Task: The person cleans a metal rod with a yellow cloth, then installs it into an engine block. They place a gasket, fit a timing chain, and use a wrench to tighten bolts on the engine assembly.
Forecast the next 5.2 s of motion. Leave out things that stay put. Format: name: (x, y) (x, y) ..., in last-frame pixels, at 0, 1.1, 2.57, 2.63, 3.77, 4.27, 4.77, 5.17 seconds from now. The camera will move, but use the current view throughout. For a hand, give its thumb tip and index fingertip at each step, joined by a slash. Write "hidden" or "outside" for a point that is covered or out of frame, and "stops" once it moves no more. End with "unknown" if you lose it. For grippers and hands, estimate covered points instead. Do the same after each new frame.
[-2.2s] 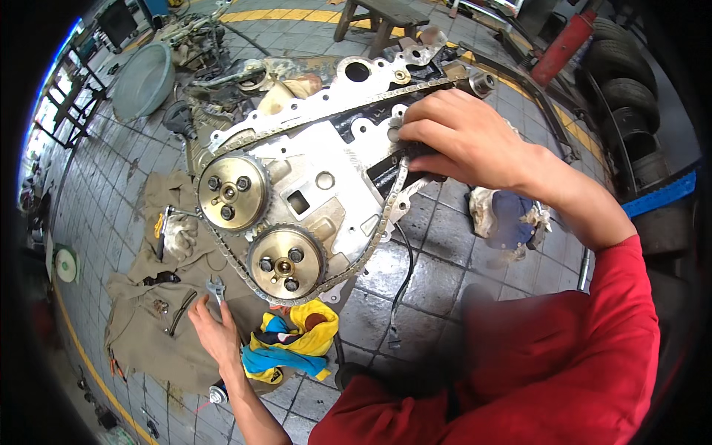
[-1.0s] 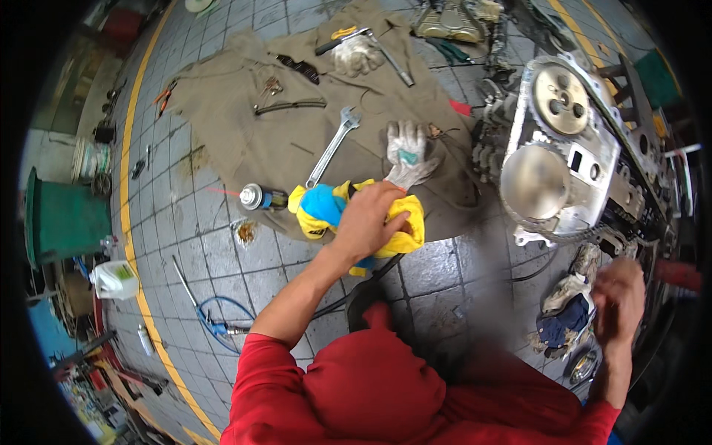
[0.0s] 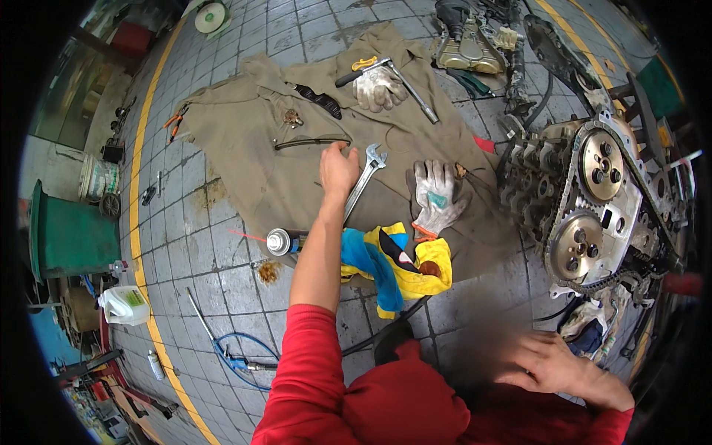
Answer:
yellow and blue cloth: (395, 265) (395, 265) (346, 179) (355, 192) (357, 201) (359, 151) (365, 157) (350, 172)
long dark metal chain guide: (311, 140) (333, 100) (162, 256) (164, 246) (226, 183) (332, 237) (291, 235) (273, 140)
left hand: (354, 150)/(343, 146) (307, 123)/(305, 113) (120, 303)/(127, 271) (120, 299)/(128, 266) (231, 200)/(242, 180) (350, 261)/(332, 256) (305, 246)/(296, 239) (281, 198)/(271, 187)
right hand: (495, 382)/(500, 360) (438, 360)/(438, 339) (293, 168)/(286, 171) (281, 179)/(281, 179) (324, 189)/(292, 153) (309, 131)/(315, 121) (301, 155)/(293, 145) (304, 153)/(279, 135)

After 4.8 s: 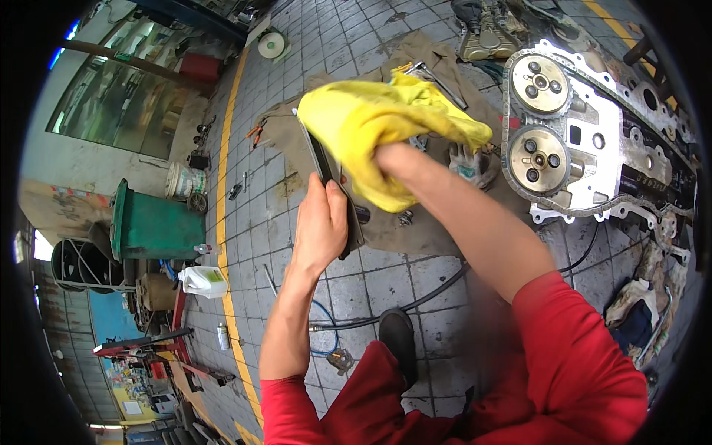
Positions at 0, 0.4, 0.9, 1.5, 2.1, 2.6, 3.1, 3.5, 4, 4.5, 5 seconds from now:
yellow and blue cloth: (373, 128) (366, 140) (370, 165) (377, 121) (400, 124) (409, 114) (400, 90) (404, 102) (421, 83) (408, 68) (375, 114)
long dark metal chain guide: (328, 180) (313, 123) (315, 142) (291, 114) (329, 91) (354, 95) (371, 173) (349, 152) (365, 147) (339, 142) (320, 94)
left hand: (333, 182)/(332, 183) (313, 149)/(314, 150) (252, 95)/(281, 97) (225, 75)/(248, 87) (298, 85)/(331, 79) (333, 93)/(368, 95) (349, 116)/(379, 121) (341, 118)/(355, 147) (342, 130)/(390, 149) (314, 133)/(368, 126) (307, 91)/(345, 88)
right hand: (327, 128)/(325, 125) (329, 127)/(318, 120) (333, 133)/(312, 126) (331, 131)/(324, 105) (356, 118)/(358, 106) (354, 97)/(360, 71) (366, 78)/(369, 62) (357, 82)/(362, 73) (392, 37)/(382, 43) (352, 54)/(360, 48) (338, 128)/(330, 103)

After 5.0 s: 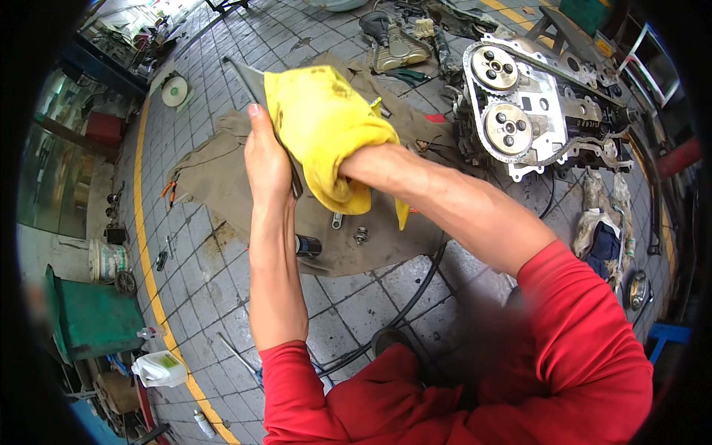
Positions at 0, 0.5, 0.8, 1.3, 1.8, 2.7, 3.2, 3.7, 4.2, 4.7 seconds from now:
yellow and blue cloth: (325, 125) (343, 135) (364, 131) (373, 153) (360, 198) (362, 205) stops
long dark metal chain guide: (265, 109) (282, 134) (335, 113) (316, 114) (265, 107) (568, 63) (568, 82) (542, 72) stops
left hand: (254, 104)/(289, 101) (259, 114)/(288, 110) (337, 128)/(344, 147) (308, 115)/(324, 115) (245, 84)/(267, 83) (551, 56)/(554, 49) (560, 76)/(556, 64) (496, 44)/(496, 40) (505, 49)/(505, 46) (512, 66)/(511, 50)
right hand: (294, 142)/(278, 117) (304, 121)/(298, 131) (335, 97)/(322, 112) (321, 129)/(322, 136) (332, 178)/(335, 173) (592, 81)/(584, 59) (589, 96)/(580, 80) (585, 86)/(580, 78) (591, 87)/(586, 80) (586, 91)/(581, 83)

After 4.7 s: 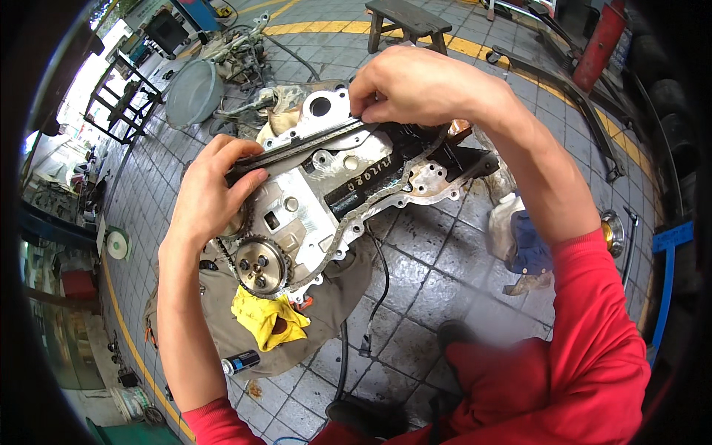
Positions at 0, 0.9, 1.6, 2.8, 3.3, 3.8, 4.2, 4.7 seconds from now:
long dark metal chain guide: (303, 145) (304, 145) (314, 149) hidden (279, 149) (300, 146) (283, 153) (269, 166)
small metal bolt: hidden hidden hidden (201, 310) (213, 306) (208, 283) (246, 305) (240, 316)
left hand: (259, 173)/(254, 151) (258, 171)/(252, 156) (304, 195)/(268, 149) (191, 317)/(191, 315) (214, 309)/(213, 308) (209, 285)/(206, 284) (245, 310)/(244, 309) (280, 344)/(277, 342)
right hand: (370, 114)/(366, 104) (374, 120)/(369, 107) (391, 163)/(370, 117) unknown

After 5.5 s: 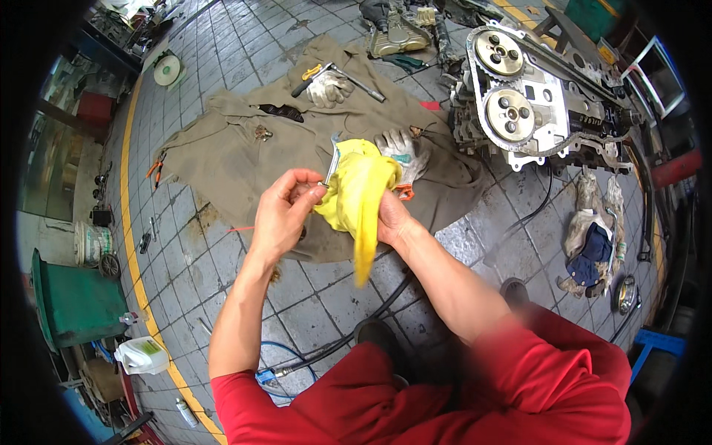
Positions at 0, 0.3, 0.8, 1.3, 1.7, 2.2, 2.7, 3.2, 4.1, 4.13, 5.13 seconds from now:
yellow and blue cloth: (358, 195) (355, 196) (363, 192) (352, 192) (342, 188) (346, 183) (340, 185) (336, 181) (328, 183) (328, 177) (373, 152)
small metal bolt: (324, 185) (330, 182) (346, 172) (335, 171) (314, 175) (321, 183) (307, 171) (306, 163) (302, 159) (303, 153) (513, 155)
left hand: (322, 191)/(320, 180) (329, 190)/(325, 177) (347, 186)/(336, 166) (337, 179)/(336, 161) (312, 171)/(318, 170) (324, 184)/(321, 175) (307, 170)/(311, 169) (304, 167)/(305, 161) (302, 160)/(302, 145) (299, 158)/(300, 145) (502, 144)/(500, 146)
right hand: (361, 172)/(341, 178) (349, 182)/(334, 177) (352, 167)/(339, 165) (346, 166)/(334, 166) (330, 175)/(320, 170) (331, 170)/(322, 171) (320, 168)/(316, 164) (318, 159)/(310, 161) (316, 150)/(305, 150) (317, 148)/(305, 147) (563, 182)/(562, 155)

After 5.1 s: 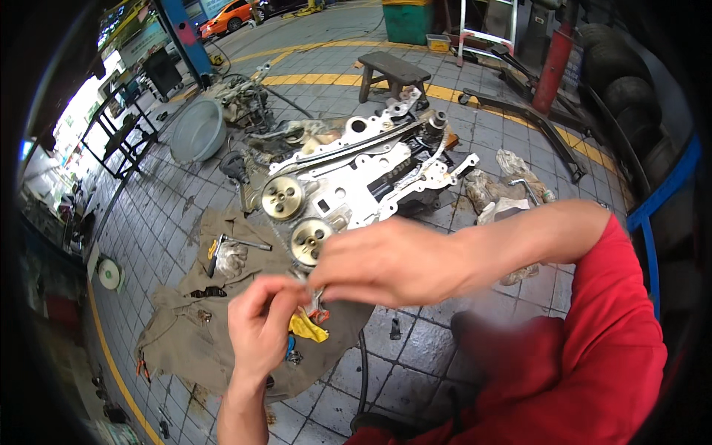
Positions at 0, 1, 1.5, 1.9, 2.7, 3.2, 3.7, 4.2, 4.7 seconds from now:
long dark metal chain guide: (343, 151) (376, 143) (378, 141) (306, 163) (312, 163) stops
small metal bolt: (308, 289) (388, 147) hidden hidden hidden hidden hidden hidden hidden
left hand: (295, 290)/(297, 289) (371, 145)/(373, 137) (372, 144)/(374, 137) (373, 142)/(376, 134) (376, 142)/(382, 135) (376, 142)/(379, 139) stops
right hand: (335, 295)/(316, 283) (396, 151)/(395, 144) (397, 154)/(392, 151) (399, 154)/(398, 148) (400, 154)/(397, 149) (387, 154)/(396, 143) (396, 152)/(396, 145) (400, 148)/(399, 144) (397, 143)/(398, 140)

